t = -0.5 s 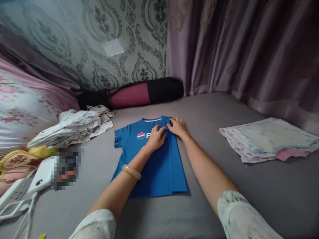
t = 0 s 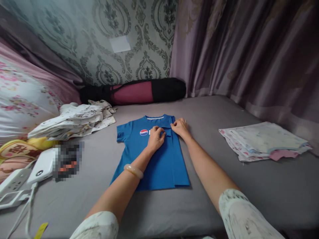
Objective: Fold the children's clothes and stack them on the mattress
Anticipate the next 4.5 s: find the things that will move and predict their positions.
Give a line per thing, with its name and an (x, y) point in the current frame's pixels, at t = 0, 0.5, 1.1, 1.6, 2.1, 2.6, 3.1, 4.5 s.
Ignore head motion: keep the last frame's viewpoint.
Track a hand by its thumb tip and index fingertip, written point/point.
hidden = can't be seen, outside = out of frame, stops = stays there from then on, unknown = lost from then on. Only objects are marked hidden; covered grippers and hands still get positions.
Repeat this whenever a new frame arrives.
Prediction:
left hand: (164, 133)/(164, 131) (164, 134)/(168, 127) (164, 134)/(168, 131) (156, 134)/(161, 128) (156, 133)/(160, 128) (156, 133)/(160, 128) (156, 134)/(160, 129) (163, 132)/(163, 128)
right hand: (172, 124)/(173, 126) (173, 123)/(172, 120) (166, 122)/(169, 117) (162, 121)/(166, 115) (159, 121)/(163, 116) (161, 120)/(165, 115) (163, 123)/(165, 118) (164, 190)/(165, 168)

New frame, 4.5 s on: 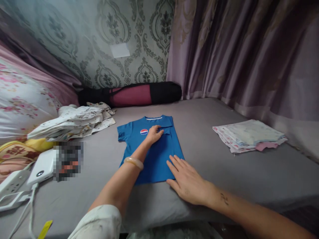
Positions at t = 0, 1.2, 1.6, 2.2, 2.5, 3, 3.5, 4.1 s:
blue children's T-shirt: (153, 149) hidden hidden (152, 149) (153, 148) (155, 149) (158, 149) (160, 149)
right hand: (166, 180)/(166, 162) (143, 126)/(142, 123) (133, 126)/(137, 120) (144, 114)/(141, 117) (145, 116)/(141, 119) (144, 127)/(143, 122) (150, 119)/(149, 113) (151, 121)/(152, 114)

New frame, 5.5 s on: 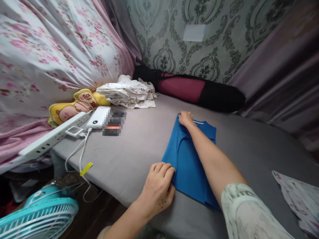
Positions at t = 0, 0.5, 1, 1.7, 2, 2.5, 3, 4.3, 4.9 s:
left hand: (169, 182)/(177, 172) (168, 178)/(172, 177) (176, 167)/(178, 157) (176, 173)/(178, 158) (176, 176)/(179, 160) (176, 175)/(179, 160) (163, 159)/(166, 151) (165, 168)/(172, 161) (173, 130)/(176, 129)
right hand: (180, 115)/(179, 115) (177, 113)/(177, 114) (178, 115)/(178, 112) (174, 119)/(177, 115) (176, 122)/(182, 118) (179, 124)/(183, 120) (177, 131)/(180, 124) (171, 172)/(170, 166) (200, 128)/(197, 130)

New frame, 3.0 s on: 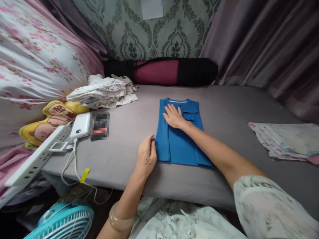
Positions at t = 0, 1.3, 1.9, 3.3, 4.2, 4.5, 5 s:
left hand: (154, 142)/(156, 135) (159, 150)/(163, 142) (158, 115)/(161, 114) (164, 106)/(166, 102) (165, 103)/(163, 103) (162, 100)/(163, 99) (164, 105)/(167, 104)
right hand: (163, 115)/(164, 108) (165, 151)/(163, 146) (183, 106)/(181, 109) (171, 109)/(167, 107) (173, 114)/(168, 116) (168, 109)/(166, 105) (162, 114)/(165, 107)

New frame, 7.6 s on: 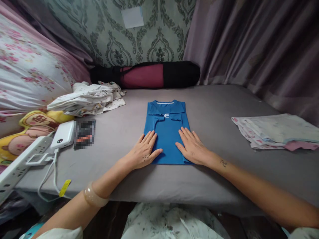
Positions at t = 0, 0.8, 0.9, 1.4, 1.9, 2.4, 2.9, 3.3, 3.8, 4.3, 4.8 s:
blue children's T-shirt: (167, 132) (167, 132) (167, 133) (167, 133) (167, 132) (167, 125) stops
left hand: (161, 152)/(159, 135) (150, 168)/(155, 154) (148, 168)/(154, 160) (141, 163)/(153, 157) (143, 157)/(154, 148) (149, 140)/(150, 143) (149, 133)/(145, 138) (148, 133)/(147, 131) (147, 134)/(146, 131) (151, 136)/(147, 129) (150, 138)/(148, 136)
right hand: (177, 145)/(179, 131) (187, 166)/(182, 150) (189, 168)/(182, 157) (198, 164)/(183, 157) (196, 160)/(183, 150) (191, 141)/(186, 139) (187, 133)/(185, 130) (189, 134)/(185, 127) (190, 133)/(188, 132) (183, 135)/(185, 130) (185, 139)/(185, 137)

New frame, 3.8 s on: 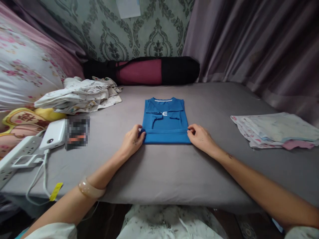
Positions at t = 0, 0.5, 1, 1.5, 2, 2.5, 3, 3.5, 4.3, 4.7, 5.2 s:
left hand: (145, 132)/(144, 129) (149, 134)/(145, 127) (147, 137)/(146, 134) (149, 133)/(147, 127) (142, 133)/(148, 129) (143, 132)/(146, 123) (162, 141)/(163, 131) (160, 140)/(163, 131) (157, 139)/(157, 127) (155, 137)/(153, 127) (154, 133)/(151, 124)
right hand: (189, 131)/(187, 130) (182, 133)/(184, 128) (185, 137)/(185, 135) (184, 132)/(182, 130) (187, 132)/(185, 128) (187, 130)/(185, 125) (166, 149)/(161, 136) (165, 152)/(158, 139) (172, 144)/(171, 130) (177, 139)/(178, 127) (179, 132)/(181, 122)

